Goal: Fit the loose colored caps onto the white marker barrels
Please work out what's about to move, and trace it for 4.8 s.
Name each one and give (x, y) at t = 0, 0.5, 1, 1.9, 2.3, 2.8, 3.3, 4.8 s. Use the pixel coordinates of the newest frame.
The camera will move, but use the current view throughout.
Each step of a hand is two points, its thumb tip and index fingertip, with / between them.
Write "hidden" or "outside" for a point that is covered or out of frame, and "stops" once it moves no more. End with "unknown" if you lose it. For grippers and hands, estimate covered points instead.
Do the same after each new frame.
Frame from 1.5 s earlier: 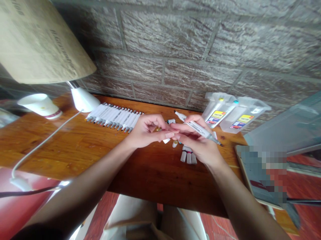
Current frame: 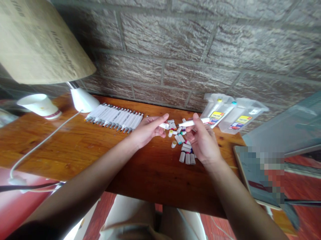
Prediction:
white marker barrel with grey tip: (195, 123) (196, 122) (192, 125) (192, 125) (182, 127) (177, 132) (167, 124) (180, 124)
white cap with ochre end: (165, 126) (168, 123) (169, 123) (172, 129) (167, 150) (173, 158) (176, 149) (187, 146)
left hand: (171, 114)/(167, 125) (171, 115)/(167, 124) (175, 127)/(172, 121) (178, 136)/(178, 128) (176, 124)/(178, 121) (174, 123)/(176, 123) (169, 117)/(168, 121) (175, 120)/(173, 126)
right hand: (197, 112)/(191, 127) (192, 116)/(186, 120) (181, 123)/(180, 121) (175, 128)/(176, 124) (166, 143)/(170, 145) (167, 147)/(173, 152) (166, 136)/(168, 144) (184, 119)/(173, 125)

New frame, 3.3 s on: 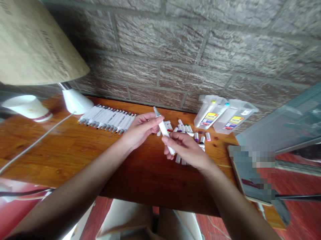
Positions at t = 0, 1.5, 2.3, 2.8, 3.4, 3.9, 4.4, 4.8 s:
white marker barrel with grey tip: (162, 126) (175, 125) (176, 127) (175, 129) (170, 129) (169, 130) (168, 129) (164, 125)
white cap with ochre end: (172, 150) (182, 147) hidden hidden (184, 145) (183, 149) (183, 146) hidden
left hand: (164, 119)/(163, 123) (170, 121)/(168, 127) (172, 122)/(165, 132) (173, 126)/(171, 135) (171, 127)/(176, 127) (173, 128)/(171, 133) (169, 128)/(174, 129) (167, 125)/(170, 126)
right hand: (161, 137)/(163, 145) (178, 121)/(169, 126) (179, 120)/(167, 131) (174, 123)/(172, 137) (182, 117)/(171, 123) (176, 121)/(168, 127) (178, 120)/(169, 124) (169, 133)/(171, 122)

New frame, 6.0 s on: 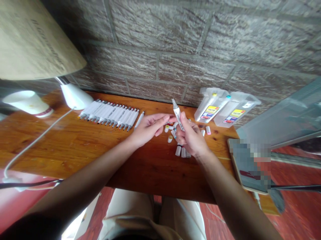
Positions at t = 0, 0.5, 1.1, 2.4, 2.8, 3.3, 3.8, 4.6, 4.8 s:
white marker barrel with grey tip: (178, 116) (165, 125) (155, 124) (167, 127) (171, 125) (185, 123) (189, 128) (177, 115) (177, 114)
white cap with ochre end: hidden hidden (145, 140) (159, 129) (162, 129) (173, 132) (176, 140) (171, 130) (171, 128)
white cap with ochre end: (170, 139) hidden hidden (176, 125) (182, 120) (197, 114) (200, 120) (184, 101) (183, 100)
left hand: (170, 117)/(173, 123) (169, 117)/(177, 125) (164, 110)/(164, 124) (173, 131)/(173, 131) (173, 132)/(173, 128) (177, 138)/(169, 143) (177, 147)/(165, 149) (173, 133)/(167, 138) (173, 132)/(165, 137)
right hand: (180, 113)/(170, 123) (167, 123)/(163, 137) (167, 139)/(165, 137) (176, 126)/(175, 121) (173, 127)/(173, 118) (214, 107)/(175, 110) (214, 108)/(177, 113) (178, 116)/(174, 120) (173, 122)/(174, 117)

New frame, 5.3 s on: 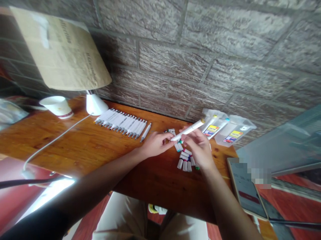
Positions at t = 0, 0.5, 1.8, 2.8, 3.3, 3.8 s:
white marker barrel with grey tip: (187, 131) (187, 132) (180, 129) (235, 99) (219, 118) (217, 122)
white cap with ochre end: (175, 139) (173, 140) (166, 137) (219, 109) hidden hidden
white cap with ochre end: (199, 123) (203, 123) (194, 120) (259, 86) (225, 110) hidden
left hand: (176, 142)/(175, 143) (177, 144)/(175, 143) (175, 138)/(176, 136) (173, 140)/(174, 135) (171, 137)/(172, 134) (171, 137)/(172, 135)
right hand: (182, 137)/(184, 128) (185, 135)/(186, 123) (185, 132)/(186, 125) (247, 90)/(263, 82) (222, 113)/(222, 107) (220, 117)/(216, 119)

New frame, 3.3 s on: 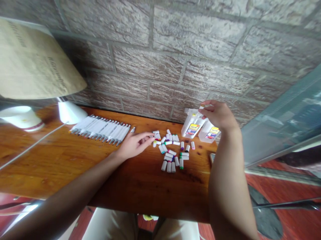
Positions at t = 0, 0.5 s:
right hand: (199, 111)/(200, 106) (198, 116)/(195, 118)

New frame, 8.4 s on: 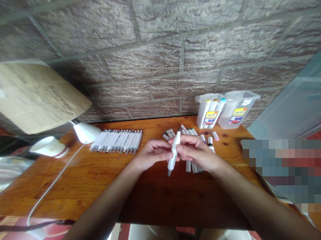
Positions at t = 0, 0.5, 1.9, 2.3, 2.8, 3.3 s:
white marker barrel with grey tip: (174, 153) (173, 151) (174, 149) (179, 146) (171, 140) (173, 150)
left hand: (174, 156)/(178, 153) (175, 150)/(180, 149) (176, 147)/(180, 148) (177, 146)/(179, 149) (172, 143)/(173, 137) (180, 151)/(176, 155)
right hand: (176, 148)/(168, 143) (176, 141)/(171, 143) (173, 137)/(173, 144) (176, 132)/(176, 141) (173, 137)/(179, 149) (172, 146)/(170, 141)

